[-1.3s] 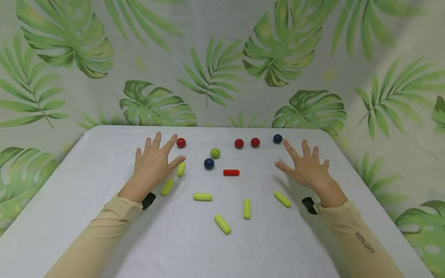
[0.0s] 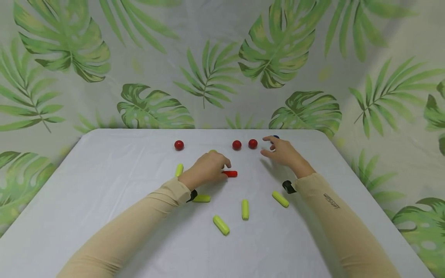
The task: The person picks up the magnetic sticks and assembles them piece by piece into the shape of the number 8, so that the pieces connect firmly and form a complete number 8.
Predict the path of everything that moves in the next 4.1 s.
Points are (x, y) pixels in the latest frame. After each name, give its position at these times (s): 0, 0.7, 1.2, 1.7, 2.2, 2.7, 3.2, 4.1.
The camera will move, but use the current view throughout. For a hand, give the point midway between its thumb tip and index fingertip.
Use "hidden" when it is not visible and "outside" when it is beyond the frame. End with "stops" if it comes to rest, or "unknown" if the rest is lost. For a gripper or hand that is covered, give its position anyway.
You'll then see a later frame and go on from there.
red magnetic stick: (229, 174) (230, 173) (230, 174) (230, 174) (231, 174) (236, 167) (242, 161) (246, 159)
red magnetic ball: (252, 144) (252, 144) (253, 143) (253, 144) (253, 145) (256, 148) (260, 155) (260, 160)
left hand: (231, 172) (230, 173) (230, 173) (230, 172) (231, 174) (235, 168) (241, 161) (246, 160)
right hand: (265, 145) (258, 143) (255, 141) (254, 143) (254, 144) (258, 148) (261, 154) (261, 160)

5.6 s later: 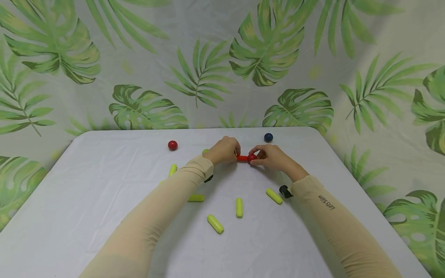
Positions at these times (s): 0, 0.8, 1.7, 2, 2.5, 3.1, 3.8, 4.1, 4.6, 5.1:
red magnetic ball: (230, 143) (230, 143) (230, 143) (231, 143) (231, 143) (231, 143) (228, 151) (228, 154) stops
left hand: (240, 158) (236, 147) (233, 139) (234, 142) (235, 143) (235, 144) (232, 152) (232, 155) stops

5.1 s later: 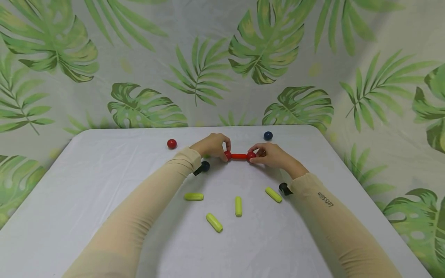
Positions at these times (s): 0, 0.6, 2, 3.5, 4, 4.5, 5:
yellow-green magnetic stick: (194, 196) (194, 196) (194, 196) (194, 196) (197, 198) (215, 192) (226, 181)
left hand: (231, 156) (230, 155) (218, 156) (198, 196) (199, 199) (219, 192) (230, 181)
right hand: (252, 156) (251, 156) (247, 157) (230, 154) stops

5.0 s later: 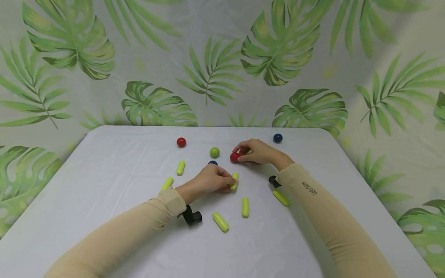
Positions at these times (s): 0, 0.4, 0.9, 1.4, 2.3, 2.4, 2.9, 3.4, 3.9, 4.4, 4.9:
yellow-green magnetic stick: (234, 181) (235, 176) (237, 173) (238, 173) (237, 173) (237, 173) (236, 171) stops
left hand: (238, 181) (239, 177) (241, 175) (241, 174) (241, 172) (241, 172) (240, 174) (238, 175) (230, 174) (215, 161) (217, 164)

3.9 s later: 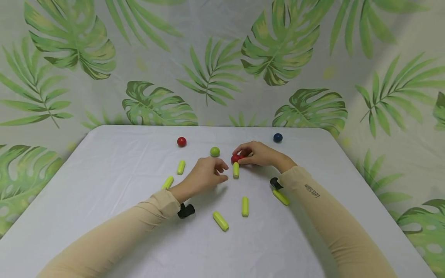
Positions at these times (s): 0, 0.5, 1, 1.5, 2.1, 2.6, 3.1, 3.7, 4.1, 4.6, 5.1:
dark blue magnetic ball: (212, 163) (212, 163) (212, 163) (213, 164) (213, 165) (222, 175) (229, 179) stops
left hand: (230, 173) (215, 161) (217, 164) (218, 165) (219, 166) (227, 176) (233, 180) (235, 180) stops

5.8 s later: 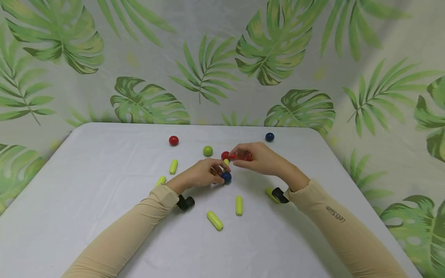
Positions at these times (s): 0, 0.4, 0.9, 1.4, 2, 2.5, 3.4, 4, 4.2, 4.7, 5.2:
yellow-green magnetic stick: (215, 220) (215, 220) (215, 220) (214, 220) (214, 220) (215, 221) (240, 185) (244, 179) (243, 179) stops
right hand: (235, 161) (230, 184) (224, 207) (220, 220) (218, 223) (221, 222) (244, 186) (248, 180) (247, 180) (244, 179) (257, 158)

